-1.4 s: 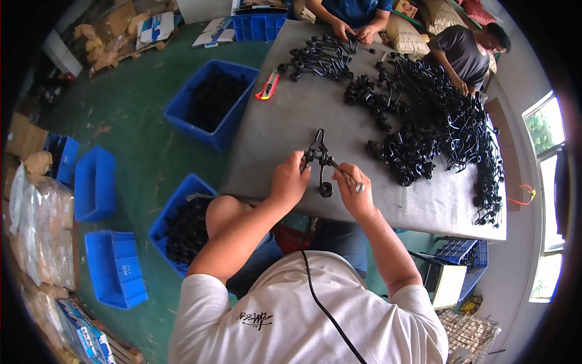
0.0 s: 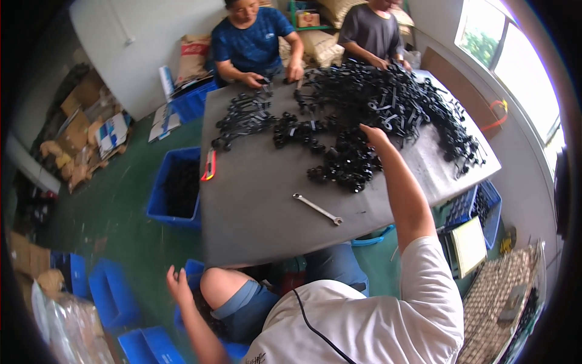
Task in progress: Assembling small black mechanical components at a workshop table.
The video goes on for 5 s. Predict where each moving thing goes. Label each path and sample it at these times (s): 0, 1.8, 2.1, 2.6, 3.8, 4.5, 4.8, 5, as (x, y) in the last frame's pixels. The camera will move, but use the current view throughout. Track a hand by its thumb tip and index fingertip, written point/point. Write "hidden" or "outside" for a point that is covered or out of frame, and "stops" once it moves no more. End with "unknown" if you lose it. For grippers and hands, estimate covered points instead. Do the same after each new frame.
black wire spring bracket: hidden hidden (243, 149) (247, 187) (256, 223) (235, 222) stops
black wire spring bracket: hidden hidden (243, 140) (253, 173) (243, 185) stops
black bolted clamp: hidden hidden hidden hidden (312, 172) (280, 211) (280, 216) (279, 216)
left hand: (181, 270)/(172, 266) (253, 204)/(239, 191) (256, 205)/(242, 191) (256, 211)/(247, 200) (266, 232)/(253, 219) (282, 222)/(272, 207) (276, 224)/(275, 209) (276, 222)/(273, 206)
right hand: (358, 125)/(360, 136) (249, 139)/(246, 117) (261, 152)/(253, 131) (273, 184)/(273, 155) (311, 176)/(314, 165) (313, 199)/(315, 198) (281, 217)/(286, 214) (285, 218)/(288, 213)

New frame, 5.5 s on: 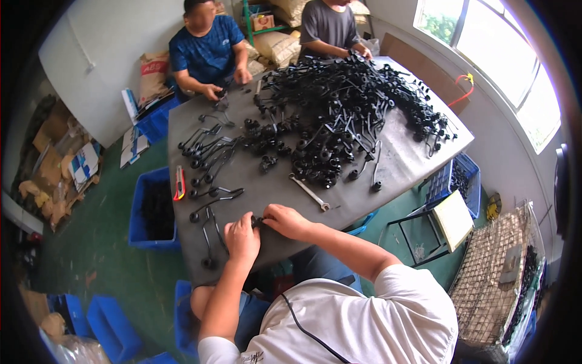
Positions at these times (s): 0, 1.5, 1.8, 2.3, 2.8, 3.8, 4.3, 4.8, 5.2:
black wire spring bracket: (215, 238) (219, 235) (241, 225) (243, 226) (242, 228) (244, 226) stops
black bolted clamp: (257, 221) (262, 217) (263, 204) (252, 214) (250, 216) (249, 215) (252, 214) (248, 215) (246, 217)
left hand: (257, 226)/(251, 213) (221, 242)/(213, 236) (250, 233)/(240, 226) (246, 220)/(239, 213) (252, 226)/(243, 216) (248, 226)/(238, 217) (251, 224)/(242, 212) stops
right hand: (271, 220)/(269, 213) (267, 218)/(260, 204) (270, 208)/(264, 195) (263, 213)/(253, 201) (260, 213)/(252, 202) (259, 209)/(254, 199) (259, 212)/(255, 202) (279, 207)/(270, 193) (287, 205)/(286, 191)

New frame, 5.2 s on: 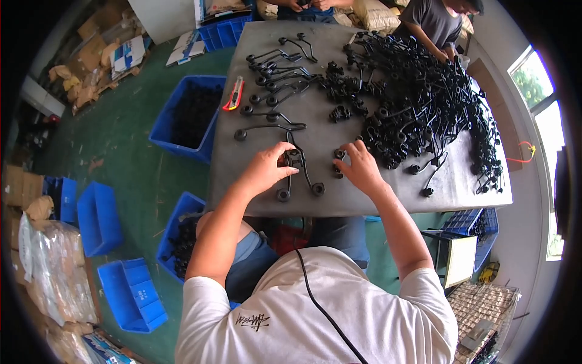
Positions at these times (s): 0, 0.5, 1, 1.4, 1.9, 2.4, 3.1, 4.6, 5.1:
black clamp washer: (339, 154) (346, 149) (317, 156) (306, 161) (302, 158) (301, 156) (307, 158) (296, 157) (302, 160)
left hand: (294, 171)/(291, 151) (296, 171)/(293, 150) (295, 172)/(291, 150) (295, 171)/(291, 149) (295, 170)/(292, 148) (296, 170)/(293, 148) (297, 167)/(280, 157) (288, 162)/(283, 164) (292, 165)/(286, 166)
right hand: (337, 164)/(341, 150) (351, 150)/(348, 138) (320, 160)/(315, 152) (309, 161)/(308, 157) (309, 160)/(308, 156) (302, 159)/(305, 154) (331, 167)/(338, 152) (342, 177)/(345, 166) (337, 174)/(338, 167)

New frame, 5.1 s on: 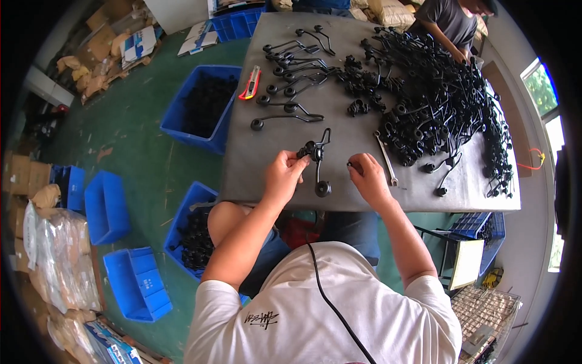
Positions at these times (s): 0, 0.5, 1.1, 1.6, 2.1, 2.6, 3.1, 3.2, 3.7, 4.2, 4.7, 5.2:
black wire spring bracket: (316, 159) (317, 163) (318, 166) (318, 163) (319, 165) (321, 166) (321, 166) (321, 166) (320, 165) (322, 167) stops
black bolted clamp: (312, 150) (313, 153) (315, 156) (314, 154) (315, 155) (316, 157) (317, 156) (317, 156) (316, 155) (317, 157) stops
small black nut: (349, 165) (325, 156) (326, 160) (325, 160) (326, 161) (327, 162) (329, 162) (329, 163) (329, 162) (330, 164) stops
left hand: (307, 158)/(301, 158) (309, 158)/(301, 160) (309, 162)/(302, 163) (311, 161)/(301, 160) (310, 162)/(302, 162) (313, 164)/(305, 163) (312, 163)/(303, 163) (313, 163)/(304, 163) (312, 164)/(300, 162) (314, 166)/(303, 163) stops
right hand: (352, 168)/(353, 161) (327, 162)/(328, 154) (326, 165)/(330, 160) (326, 163)/(330, 162) (327, 166)/(331, 160) (328, 163)/(335, 162) (331, 167)/(333, 161) (332, 168)/(334, 162) (331, 168)/(334, 165) (332, 168)/(335, 166) (332, 170)/(336, 164) (333, 168)/(340, 168)

